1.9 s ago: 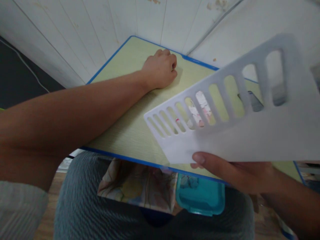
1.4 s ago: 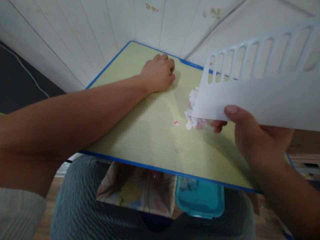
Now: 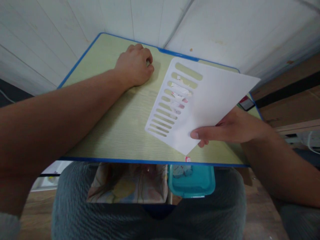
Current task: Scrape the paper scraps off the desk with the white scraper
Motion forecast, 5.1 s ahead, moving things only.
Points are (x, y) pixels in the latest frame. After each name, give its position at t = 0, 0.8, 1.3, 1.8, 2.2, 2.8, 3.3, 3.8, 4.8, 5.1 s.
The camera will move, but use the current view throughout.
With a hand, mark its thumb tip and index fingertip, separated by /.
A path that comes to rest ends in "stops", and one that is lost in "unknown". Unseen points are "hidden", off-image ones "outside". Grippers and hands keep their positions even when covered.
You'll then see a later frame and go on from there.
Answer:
white slotted plastic scraper: (196, 103) (187, 113) (200, 84) (203, 96) (187, 109) (195, 106) (188, 113) (252, 57) (211, 84) (213, 81)
left hand: (157, 71)/(156, 64) (152, 67)/(153, 65) (152, 66)/(150, 67) (150, 69)/(152, 65) (151, 69)/(151, 65) (152, 68)/(152, 66) (152, 68)/(154, 67) (150, 69)/(152, 65) stops
right hand: (187, 140)/(198, 140) (186, 141)/(191, 140) (180, 115)/(189, 121) (179, 124)/(192, 134) (171, 140)/(180, 152) (168, 140)/(176, 155) (166, 148)/(176, 160) (205, 92)/(210, 110) (181, 115)/(195, 126) (183, 113)/(194, 125)

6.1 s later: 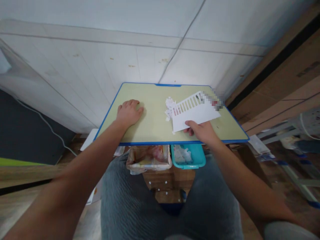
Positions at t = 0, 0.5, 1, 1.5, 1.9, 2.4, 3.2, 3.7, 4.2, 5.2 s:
white slotted plastic scraper: (194, 111) (201, 120) (202, 120) (202, 113) (185, 104) (191, 106) (196, 106) (199, 106) (205, 111) (203, 114)
small square white paper scrap: (174, 133) (184, 143) hidden hidden hidden hidden hidden hidden hidden hidden
right hand: (184, 123)/(186, 128) (195, 128)/(197, 133) (195, 129)/(196, 133) (191, 120)/(191, 123) (178, 115)/(178, 119) (182, 115)/(182, 119) (187, 115)/(187, 118) (189, 114)/(189, 118) (197, 120)/(198, 121) (194, 120)/(196, 122)

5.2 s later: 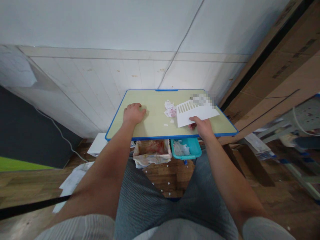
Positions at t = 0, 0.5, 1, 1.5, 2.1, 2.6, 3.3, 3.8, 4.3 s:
white slotted plastic scraper: (196, 112) (193, 112) (194, 113) (194, 114) (183, 109) (194, 115) (199, 112) (187, 94) (186, 98)
left hand: (144, 110)/(141, 107) (144, 110)/(141, 107) (144, 110)/(141, 107) (144, 110)/(141, 107) (145, 110)/(142, 107) (144, 110)/(142, 107) (144, 110)/(141, 107) (147, 100)/(146, 97) (150, 101)/(150, 96)
right hand: (188, 118)/(191, 120) (186, 120)/(187, 121) (188, 121)/(189, 122) (188, 120)/(191, 121) (176, 118)/(179, 120) (189, 122)/(192, 124) (193, 118)/(195, 118) (180, 104)/(184, 110) (178, 112)/(182, 116)

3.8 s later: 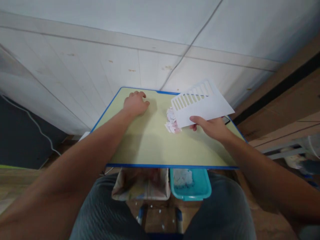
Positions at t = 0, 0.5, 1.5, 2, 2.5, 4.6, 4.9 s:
white slotted plastic scraper: (201, 105) (199, 110) (184, 121) (187, 121) (202, 102) (197, 106) (201, 103)
pinkish tan paper scrap: hidden (174, 139) (161, 158) hidden hidden hidden hidden
left hand: (146, 103)/(145, 98) (149, 104)/(150, 98) (150, 103)/(152, 100) stops
right hand: (189, 118)/(193, 126) (185, 128)/(191, 135) (173, 143)/(178, 152) (175, 147)/(176, 155) (187, 120)/(197, 126) (181, 125)/(188, 134) (185, 122)/(193, 126)

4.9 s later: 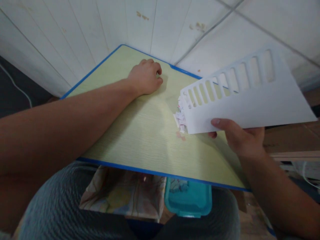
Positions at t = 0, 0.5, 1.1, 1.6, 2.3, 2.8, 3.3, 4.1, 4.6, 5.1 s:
white slotted plastic scraper: (245, 97) (216, 117) (206, 130) (209, 123) (223, 110) (217, 113) (213, 120) (213, 120) (209, 128) (212, 123)
right hand: (207, 119)/(214, 128) (188, 141)/(196, 155) (180, 160)/(185, 170) (177, 158)/(185, 171) (190, 131)/(200, 145) (187, 137)/(195, 153) (183, 148)/(183, 155) (180, 146)/(186, 163) (182, 156)/(186, 167) unknown

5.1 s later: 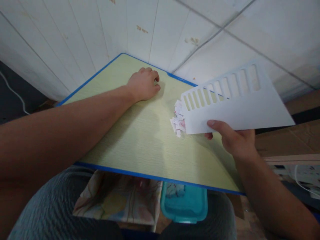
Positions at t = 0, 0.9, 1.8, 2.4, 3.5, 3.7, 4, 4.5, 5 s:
white slotted plastic scraper: (205, 129) (210, 123) (180, 133) (200, 124) (208, 105) (212, 104) (207, 106) (207, 110) (197, 118)
left hand: (158, 89)/(161, 83) (158, 89)/(161, 84) (156, 86)/(157, 83) (157, 87)/(158, 83) (150, 83)/(149, 79) (150, 84)/(150, 82) (152, 83)/(152, 78) (153, 83)/(153, 81) (153, 83)/(154, 82)

